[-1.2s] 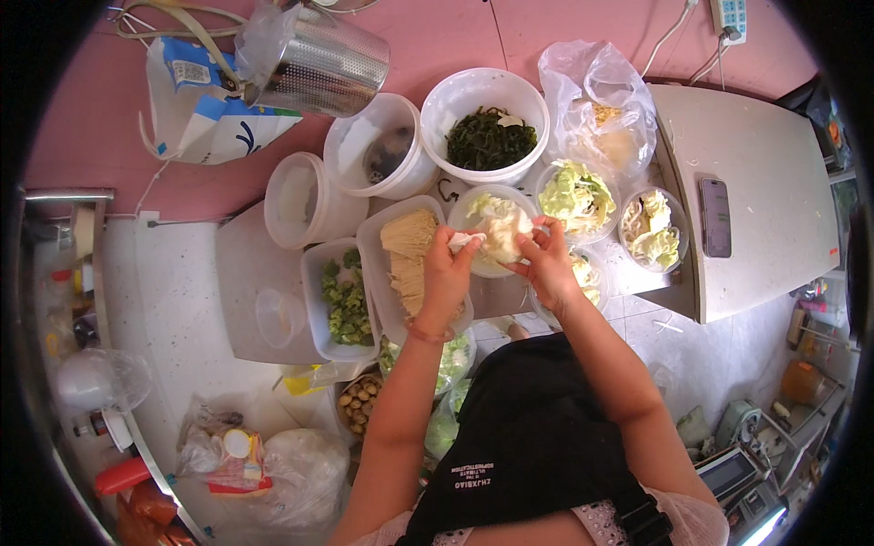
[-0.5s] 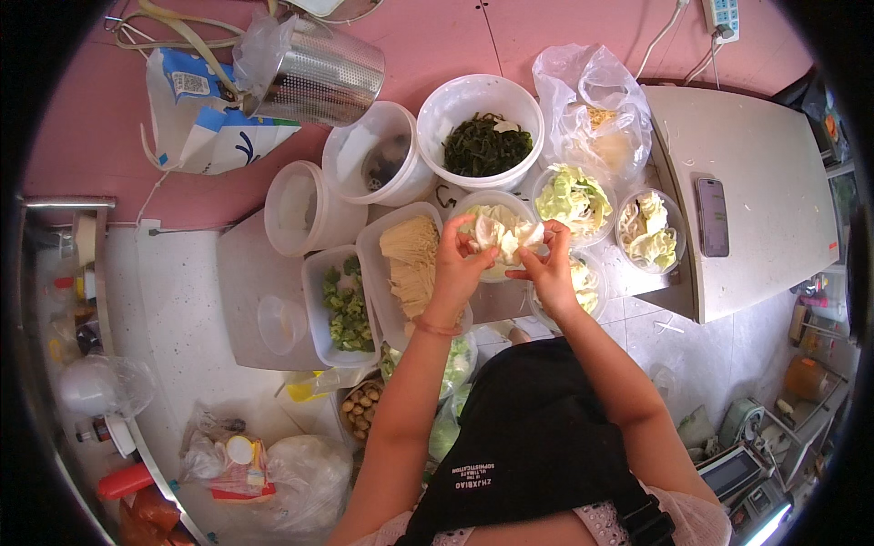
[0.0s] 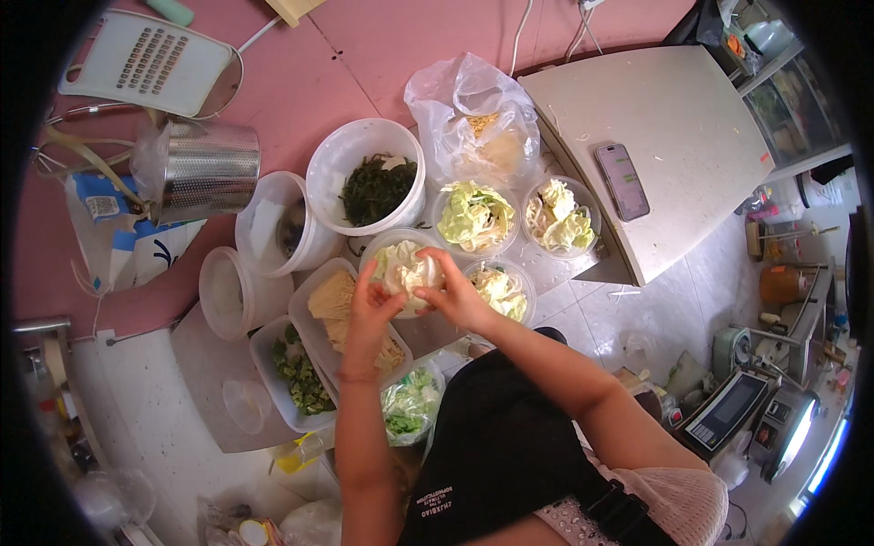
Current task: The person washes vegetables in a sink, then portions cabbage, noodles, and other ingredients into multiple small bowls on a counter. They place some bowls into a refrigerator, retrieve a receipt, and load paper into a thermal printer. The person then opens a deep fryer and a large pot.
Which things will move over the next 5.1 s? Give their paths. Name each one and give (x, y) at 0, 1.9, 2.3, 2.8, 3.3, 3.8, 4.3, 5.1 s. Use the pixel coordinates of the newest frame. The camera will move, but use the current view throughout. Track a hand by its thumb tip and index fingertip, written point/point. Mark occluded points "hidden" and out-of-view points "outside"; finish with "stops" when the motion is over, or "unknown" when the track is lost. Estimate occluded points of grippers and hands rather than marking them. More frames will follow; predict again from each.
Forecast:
pale cabbage chunk: (410, 273) (435, 259) (421, 317) (461, 304) hidden hidden hidden hidden
bunch of pale cabbage leaves: hidden hidden hidden hidden (399, 270) (397, 282) (406, 294) (404, 281)
left hand: (399, 297)/(380, 265) (374, 279)/(354, 285) (427, 331)/(419, 329) (457, 311)/(444, 294) (393, 291)/(375, 267) (384, 298)/(376, 283) (407, 305)/(383, 274) (396, 304)/(382, 273)
right hand: (417, 293)/(419, 256) (441, 261)/(436, 249) (419, 304)/(423, 319) (524, 254)/(521, 245) (562, 207)/(563, 183) (538, 238)/(539, 211) (423, 300)/(410, 283) (420, 275)/(411, 268)

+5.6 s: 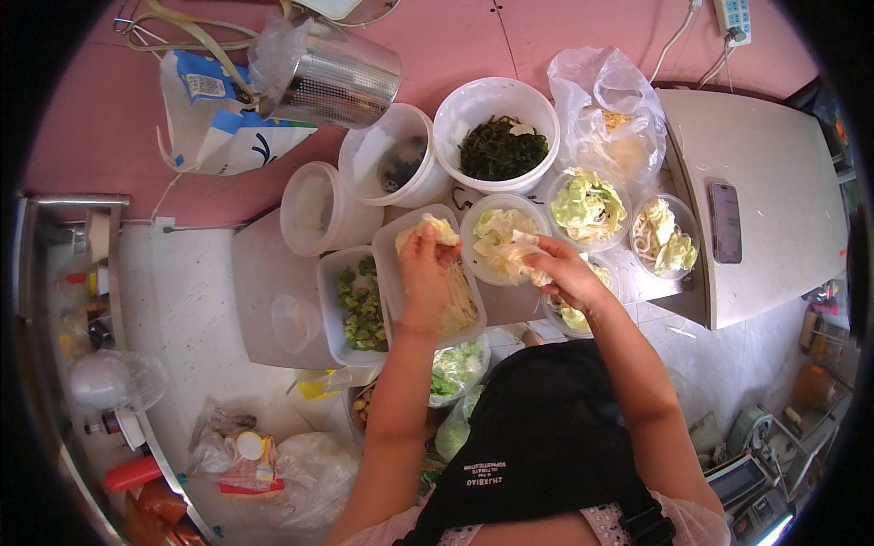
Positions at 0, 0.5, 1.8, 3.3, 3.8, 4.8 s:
clear bowl heaped with green cabbage: (587, 209) (587, 209) hidden (756, 203) (843, 197) hidden
clear bowl of cabbage and white noodles: (664, 238) (664, 238) (791, 279) (813, 276) stops
clear bowl of pale cabbage and noodles: (579, 298) (579, 298) (737, 176) (794, 192) stops
bunch of pale cabbage leaves: (526, 259) (578, 285) hidden hidden hidden hidden
left hand: (439, 231)/(446, 227) (570, 234)/(573, 216) (699, 181)/(695, 163) (785, 261)/(780, 250) unknown
right hand: (524, 258)/(513, 247) (591, 272)/(588, 267) (770, 311)/(772, 311) (810, 285)/(815, 261) unknown

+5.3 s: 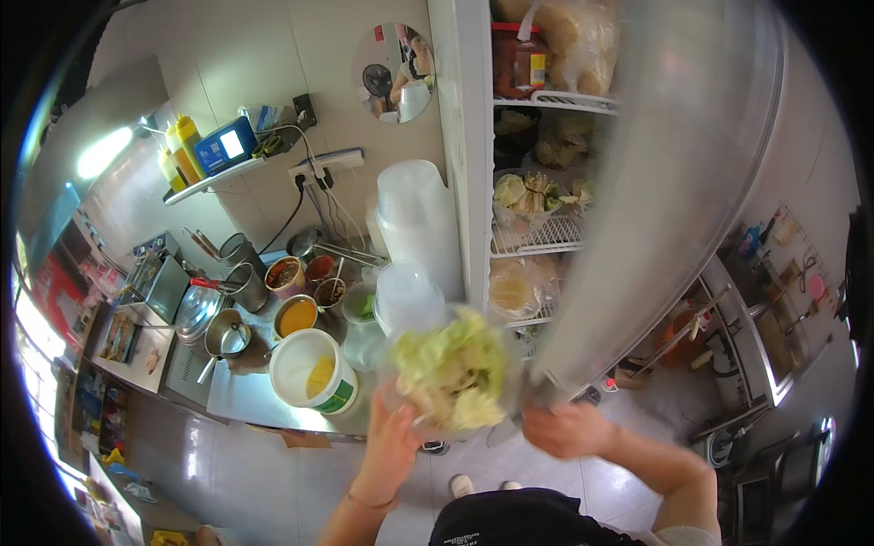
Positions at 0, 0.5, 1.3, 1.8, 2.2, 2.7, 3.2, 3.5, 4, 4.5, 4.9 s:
clear bowl heaped with green cabbage: (448, 375) (564, 130) (572, 128) hidden hidden hidden hidden hidden hidden hidden hidden
clear bowl of cabbage and white noodles: hidden hidden hidden hidden hidden hidden outside (672, 499) (620, 174) hidden hidden
clear bowl of pale cabbage and noodles: hidden hidden hidden hidden hidden hidden hidden outside (703, 233) hidden hidden
glass refrigerator door: (655, 205) (750, 322) (766, 328) stops
left hand: (417, 409)/(411, 374) (564, 124)/(543, 134) (555, 91)/(554, 92) (679, 305)/(681, 294) outside unknown
right hand: (545, 432)/(535, 424) (698, 470)/(713, 463) (742, 453)/(757, 452) (691, 527)/(706, 537) outside unknown

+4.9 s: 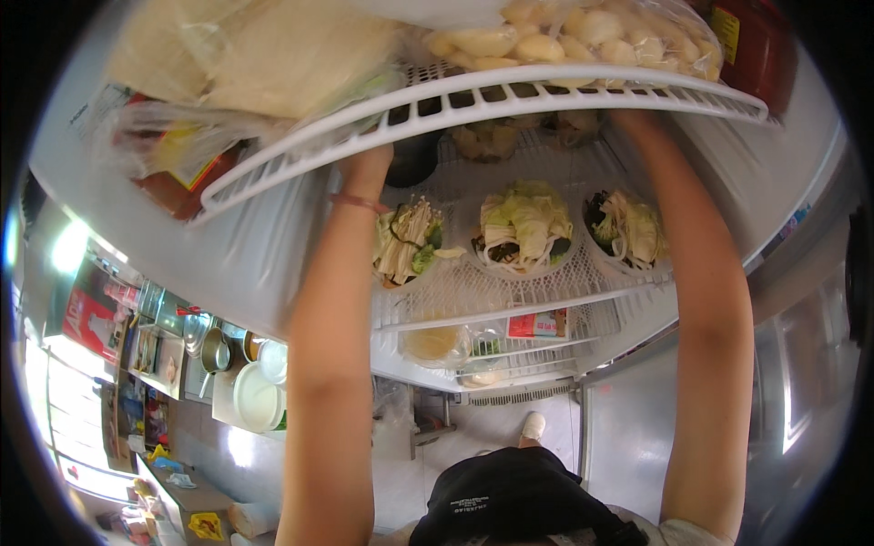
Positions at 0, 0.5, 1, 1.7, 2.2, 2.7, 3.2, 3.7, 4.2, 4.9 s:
clear plastic bowl: hidden hidden (313, 378) (313, 378) (305, 367) (229, 389) outside outside hidden hidden
glass refrigerator door: (785, 355) (785, 355) (785, 355) (599, 451) (501, 319) (506, 276) (571, 347) hidden hidden hidden
left hand: (380, 118)/(377, 101) (459, 489)/(465, 482) (443, 537)/(447, 529) (382, 491)/(371, 474) (341, 394)/(337, 378) (277, 443)/(260, 428) outside outside unknown
right hand: (605, 79)/(605, 60) outside/(724, 530) outside outside (359, 410)/(357, 411) (373, 427)/(377, 409) outside outside outside unknown

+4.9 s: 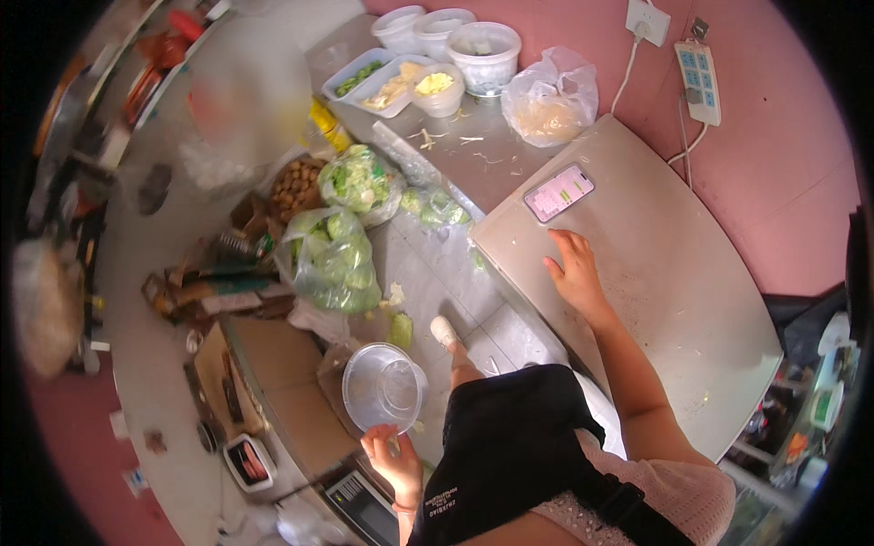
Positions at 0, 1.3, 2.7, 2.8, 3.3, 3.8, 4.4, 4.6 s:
clear plastic bowl for loose cabbage: (437, 89) (437, 89) (420, 74) (414, 74) (394, 115) (365, 223) (278, 420) (298, 415)
clear plastic bowl: (384, 389) (487, 148) (500, 159) stops
handful of cabbage scraps: hidden (437, 88) (434, 87) (427, 79) (430, 101) (399, 241) (316, 394) (352, 360)
left hand: (402, 436)/(395, 428) (413, 97)/(408, 85) (409, 58)/(408, 49) (405, 61)/(406, 44) (385, 73)/(414, 73) (350, 155)/(375, 152) (358, 194)/(369, 200) (369, 182)/(381, 185)
right hand: (551, 262)/(554, 236) (468, 141)/(475, 134) (431, 89)/(427, 94) (417, 92)/(413, 97) (378, 133)/(401, 141) (334, 235)/(365, 262) (273, 406)/(275, 423) (291, 412)/(288, 432)

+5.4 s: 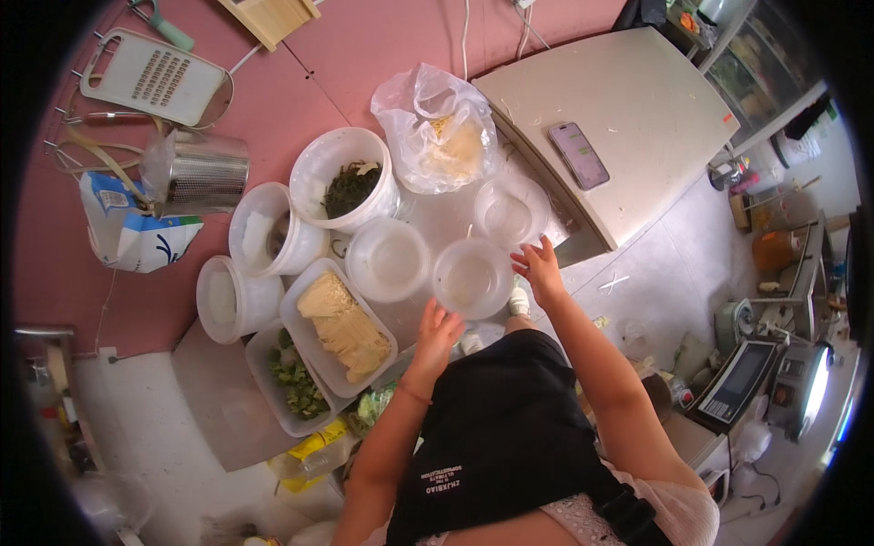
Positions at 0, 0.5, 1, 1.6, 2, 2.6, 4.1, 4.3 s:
handful of yellow noodles: hidden hidden (444, 138) (442, 91) (509, 100) (536, 158) (472, 261) (472, 261)
left hand: (454, 314)/(437, 297) (462, 319)/(445, 308) (466, 366)/(454, 358) (453, 362)/(443, 351) (451, 374)/(441, 364) (447, 372)/(438, 362) (438, 386)/(428, 378) (440, 387)/(431, 379)
right hand: (527, 247)/(541, 237) (453, 130)/(439, 128) (440, 127)/(427, 122) (446, 65)/(435, 62) (508, 75)/(489, 75) (528, 134)/(519, 141) (442, 85)/(436, 79) (439, 75)/(436, 71)

